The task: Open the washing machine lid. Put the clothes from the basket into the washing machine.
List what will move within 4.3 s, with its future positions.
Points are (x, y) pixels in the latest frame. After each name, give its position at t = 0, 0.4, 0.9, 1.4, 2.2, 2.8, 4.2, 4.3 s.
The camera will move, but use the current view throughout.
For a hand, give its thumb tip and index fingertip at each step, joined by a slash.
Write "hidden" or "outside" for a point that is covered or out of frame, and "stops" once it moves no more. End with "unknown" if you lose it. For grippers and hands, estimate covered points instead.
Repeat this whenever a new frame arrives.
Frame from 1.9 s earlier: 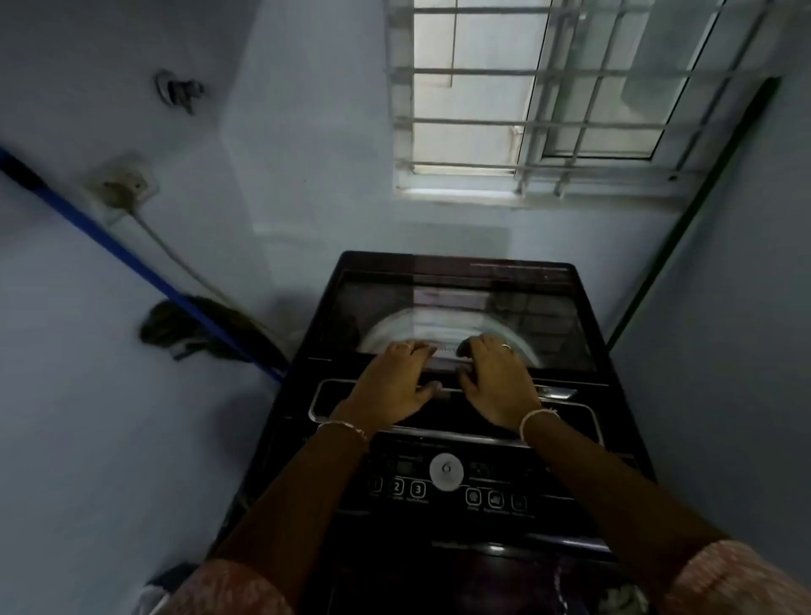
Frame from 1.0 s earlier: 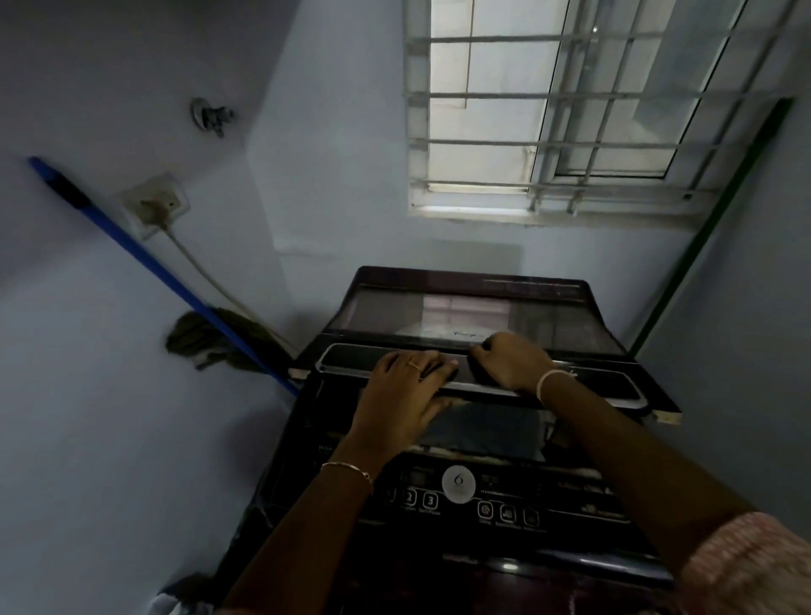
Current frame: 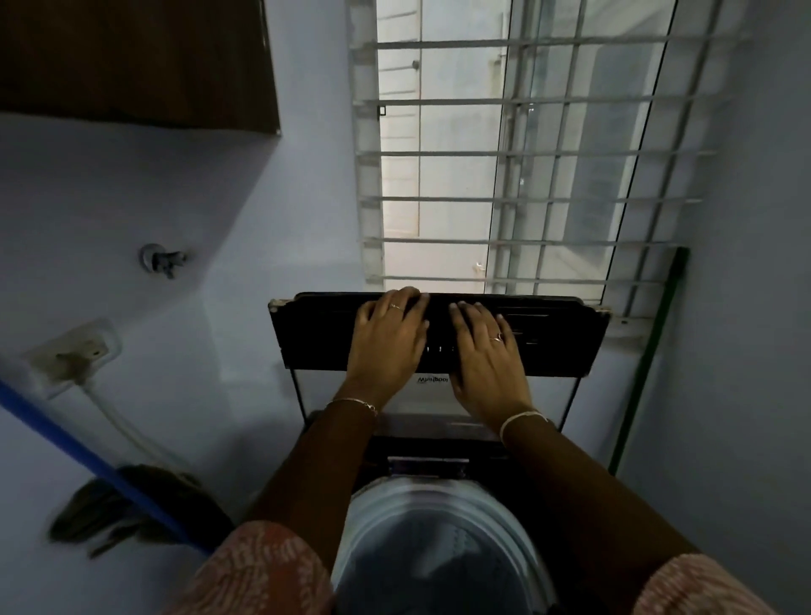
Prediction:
glass washing machine lid with black frame: (435, 384) (431, 360) (431, 353) (430, 355) (430, 336) stops
left hand: (422, 321)/(422, 297) (417, 324)/(414, 274) (418, 318)/(415, 272) (411, 326)/(409, 280) (446, 490)/(425, 419) outside/(525, 594) outside outside
right hand: (457, 373)/(460, 313) (441, 324)/(450, 276) (434, 319)/(448, 269) (434, 326)/(445, 278) (449, 499)/(457, 428) outside outside outside

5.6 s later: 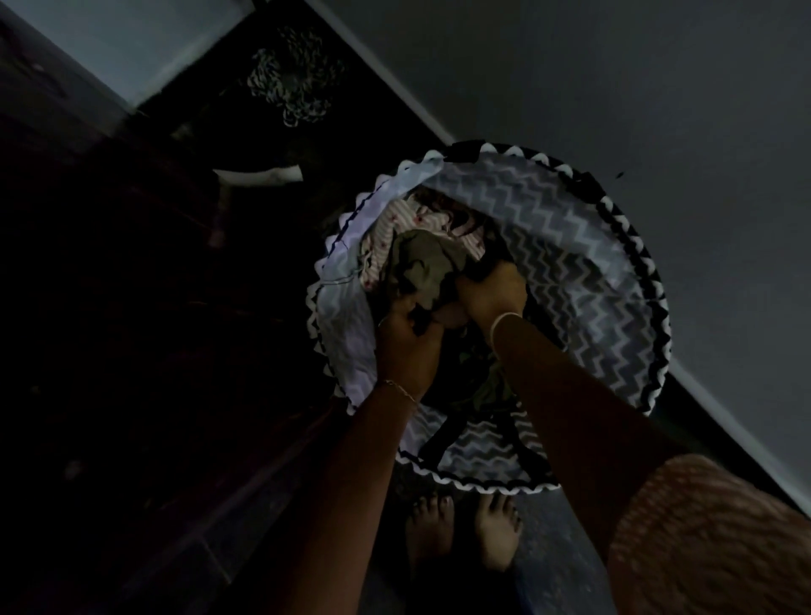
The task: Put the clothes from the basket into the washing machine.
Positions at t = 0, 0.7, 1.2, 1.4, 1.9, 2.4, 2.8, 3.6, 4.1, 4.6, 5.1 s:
beige garment: (427, 269) (447, 301) (601, 255) hidden hidden hidden hidden hidden hidden hidden hidden
left hand: (450, 319)/(437, 302) (514, 408)/(401, 270) (688, 515)/(443, 174) (785, 573)/(460, 119) unknown
right hand: (457, 274)/(467, 290) (504, 268)/(481, 286) unknown

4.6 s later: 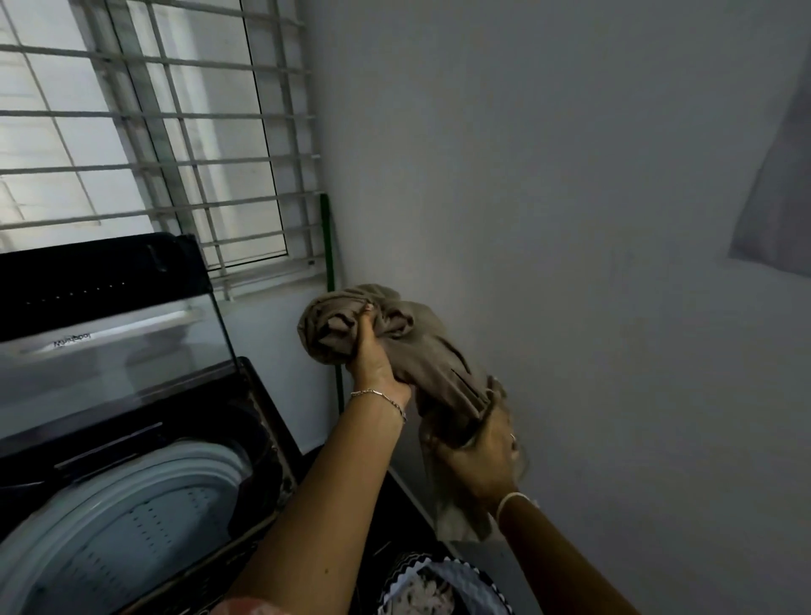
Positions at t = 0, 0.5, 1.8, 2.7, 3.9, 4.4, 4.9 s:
beige garment: (412, 355) (423, 360) (314, 374) (60, 501) hidden hidden hidden
left hand: (378, 303)/(393, 309) (365, 322)/(402, 343) (283, 368)/(242, 379) (37, 502)/(5, 516) (103, 527)/(109, 520) (214, 463)/(224, 455) (416, 524)/(424, 512)
right hand: (423, 432)/(491, 382) (484, 362)/(448, 362) (378, 345)/(342, 340) (115, 443)/(103, 450) (161, 478)/(149, 481) (276, 451)/(258, 449) (469, 516)/(454, 513)

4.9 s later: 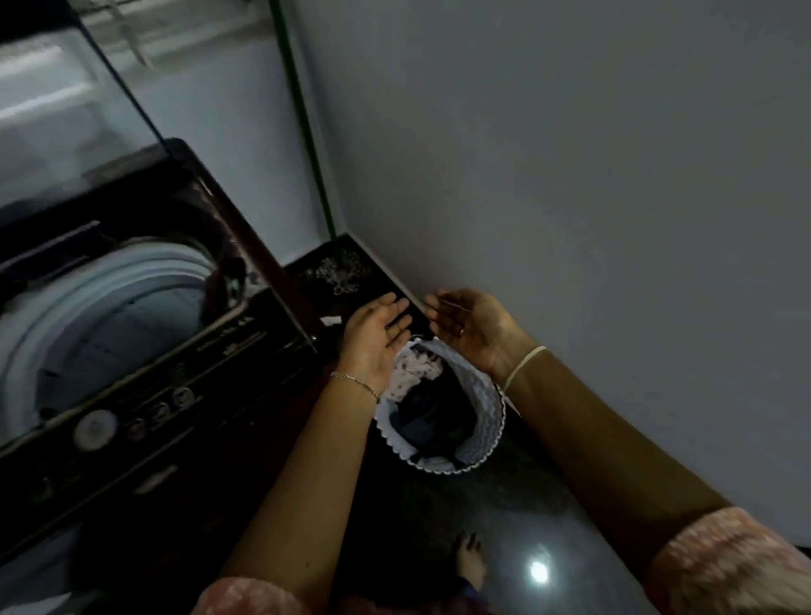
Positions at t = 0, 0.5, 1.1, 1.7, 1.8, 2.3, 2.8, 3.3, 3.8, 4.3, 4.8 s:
dark navy striped shirt: (428, 416) (428, 416) (427, 406) (424, 396) (425, 388) (427, 381) (447, 372) (429, 398) (411, 394) (409, 370) (407, 324)
black and white zigzag laundry basket: (440, 406) (440, 406) (440, 406) (440, 406) (440, 406) (440, 406) (440, 406) (436, 399) (436, 404) (425, 354) (415, 323)
left hand: (393, 306)/(402, 294) (406, 378)/(415, 374) (417, 415)/(417, 418) (418, 387)/(422, 390) (416, 382)/(425, 379) (419, 375)/(432, 369) (415, 363)/(429, 373) (407, 393)/(414, 388) (416, 396)/(408, 384) (426, 378)/(413, 366) (414, 317)/(413, 311)
right hand: (451, 297)/(434, 294) (478, 371)/(466, 374) (447, 419)/(445, 417) (441, 419)/(441, 409) (436, 418)/(441, 398) (438, 366)/(423, 368) (459, 348)/(444, 350) (467, 409)/(461, 400) (471, 446)/(465, 447) (471, 400)/(475, 395) (461, 328)/(464, 326)

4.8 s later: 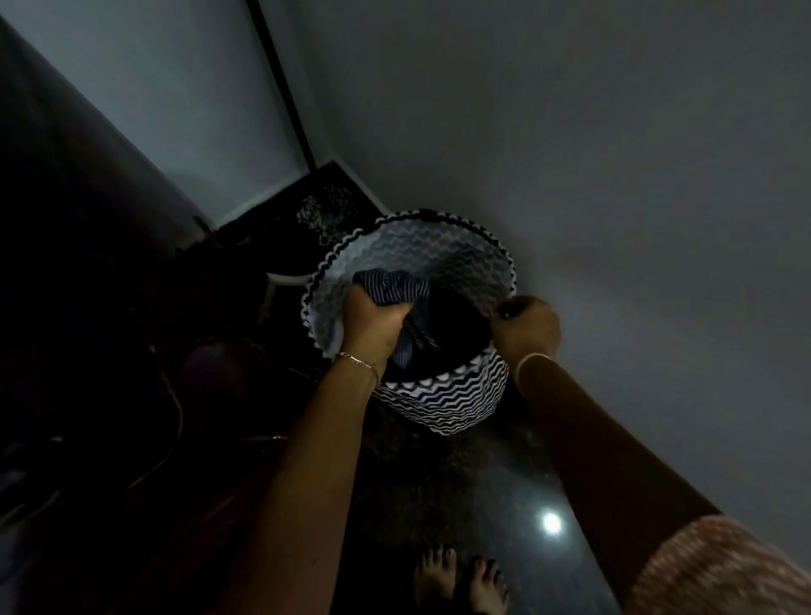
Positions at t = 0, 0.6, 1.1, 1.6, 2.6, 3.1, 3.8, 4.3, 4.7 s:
dark navy striped shirt: (403, 308) (441, 329) (438, 299) (483, 121) hidden hidden hidden hidden hidden
black and white zigzag laundry basket: (413, 317) (464, 343) (485, 411) stops
left hand: (414, 300)/(411, 291) (435, 307)/(428, 295) (437, 245)/(434, 222) outside unknown
right hand: (495, 316)/(500, 309) (530, 363)/(543, 351) (457, 371)/(510, 312) (532, 233)/(519, 204) unknown

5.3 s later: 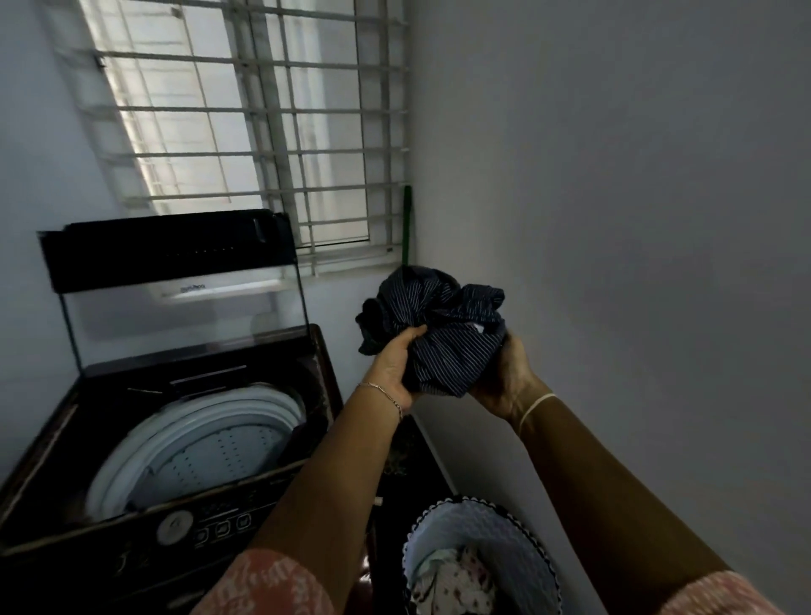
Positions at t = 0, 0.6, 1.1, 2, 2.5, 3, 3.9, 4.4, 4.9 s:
dark navy striped shirt: (437, 330) (246, 352) (209, 422) (220, 460) hidden hidden hidden hidden hidden
pale pink patterned garment: (456, 583) (456, 583) (456, 583) (456, 583) (456, 583) (456, 583) (456, 583) (465, 577) (474, 570)
left hand: (434, 329)/(446, 338) (230, 355)/(244, 357) (204, 428)/(209, 424) (203, 434)/(207, 437) (289, 370)/(290, 369) (441, 434)/(447, 436) (458, 531)/(460, 541) unknown
right hand: (487, 323)/(449, 325) (294, 312)/(260, 328) (215, 393)/(211, 400) (227, 424)/(229, 431) (300, 367)/(291, 368) (474, 436)/(464, 436) (499, 561)/(493, 564) (485, 600)/(482, 608) (485, 599)/(485, 605)

